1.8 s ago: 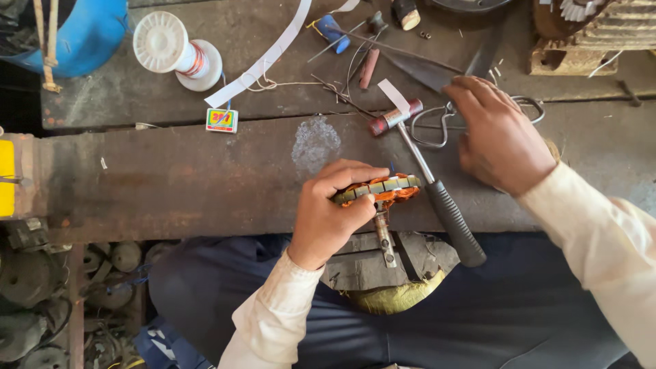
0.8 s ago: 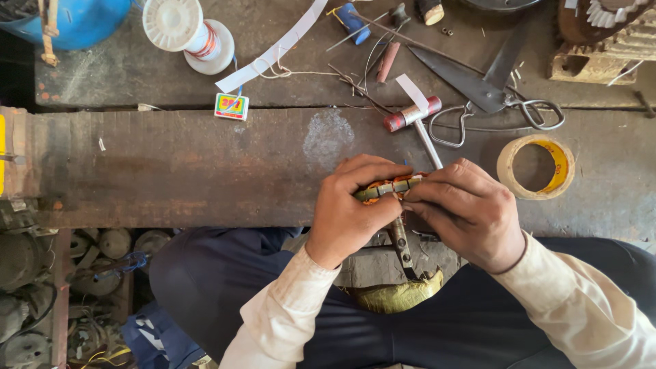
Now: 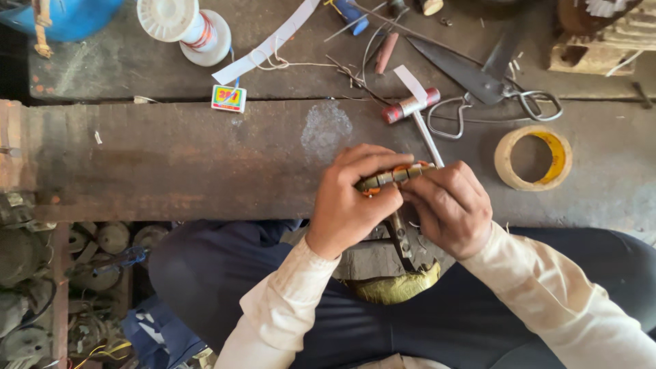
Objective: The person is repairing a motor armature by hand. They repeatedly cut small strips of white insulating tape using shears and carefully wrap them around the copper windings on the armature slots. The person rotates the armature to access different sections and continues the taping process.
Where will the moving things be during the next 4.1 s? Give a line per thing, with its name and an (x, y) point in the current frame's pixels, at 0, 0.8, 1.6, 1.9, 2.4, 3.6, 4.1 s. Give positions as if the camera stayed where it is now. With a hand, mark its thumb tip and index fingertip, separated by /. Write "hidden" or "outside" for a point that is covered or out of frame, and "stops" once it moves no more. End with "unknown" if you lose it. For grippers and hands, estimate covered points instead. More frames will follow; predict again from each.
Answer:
left hand: (391, 193)/(406, 163) (389, 193)/(382, 183) (387, 193)/(380, 185) (390, 193)/(382, 183) (389, 192)/(381, 184) (379, 191)/(382, 185) (376, 191)/(380, 189)

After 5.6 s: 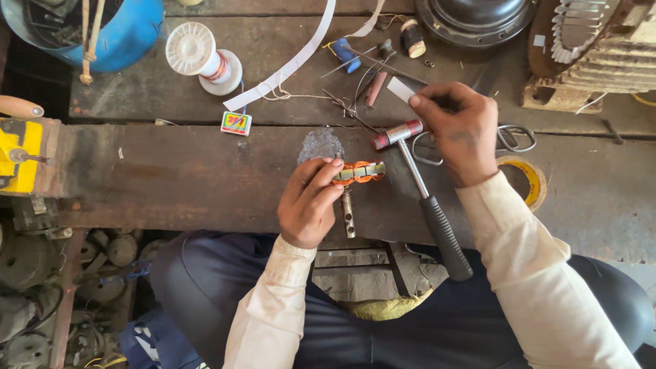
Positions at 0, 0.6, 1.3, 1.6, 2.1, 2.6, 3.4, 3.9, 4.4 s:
motor armature with copper windings: (351, 173) (342, 173) (330, 178) stops
large metal shears: (486, 111) (486, 111) (486, 111) (465, 121) (502, 114) (497, 129) (407, 235) (409, 238) (412, 239)
short white insulating strip: (403, 91) (438, 129) (401, 176) (328, 82) (299, 92) (389, 128) (418, 151) (415, 155) (388, 182)
left hand: (340, 181)/(336, 183) (339, 182)/(346, 175) (370, 182)/(368, 167) (302, 107)/(299, 96) (281, 118)/(271, 99) (344, 147)/(341, 131) (379, 167)/(377, 149) (380, 169)/(378, 152) (370, 165)/(373, 147)
right hand: (415, 103)/(419, 99) (443, 139)/(446, 121) (419, 174)/(415, 155) (447, 148)/(496, 110) (532, 134)/(535, 119) (463, 171)/(500, 122) (389, 287)/(389, 232) (391, 282)/(391, 230) (395, 285)/(393, 230)

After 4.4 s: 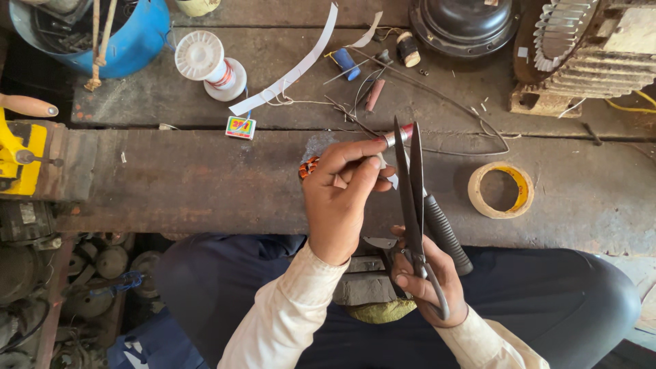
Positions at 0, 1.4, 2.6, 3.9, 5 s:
large metal shears: (414, 238) (410, 240) (407, 238) (411, 239) (443, 153)
small white insulating piece: (380, 161) (388, 160) (384, 158) (373, 160) (367, 156)
left hand: (375, 164)/(378, 148) (383, 168)/(381, 152) (377, 165)/(374, 147) (376, 164)/(371, 138) (360, 158)/(352, 151)
right hand: (398, 284)/(393, 231) (393, 282)/(393, 232) (393, 285)/(391, 232) (393, 283)/(393, 230) (448, 180)/(458, 154)

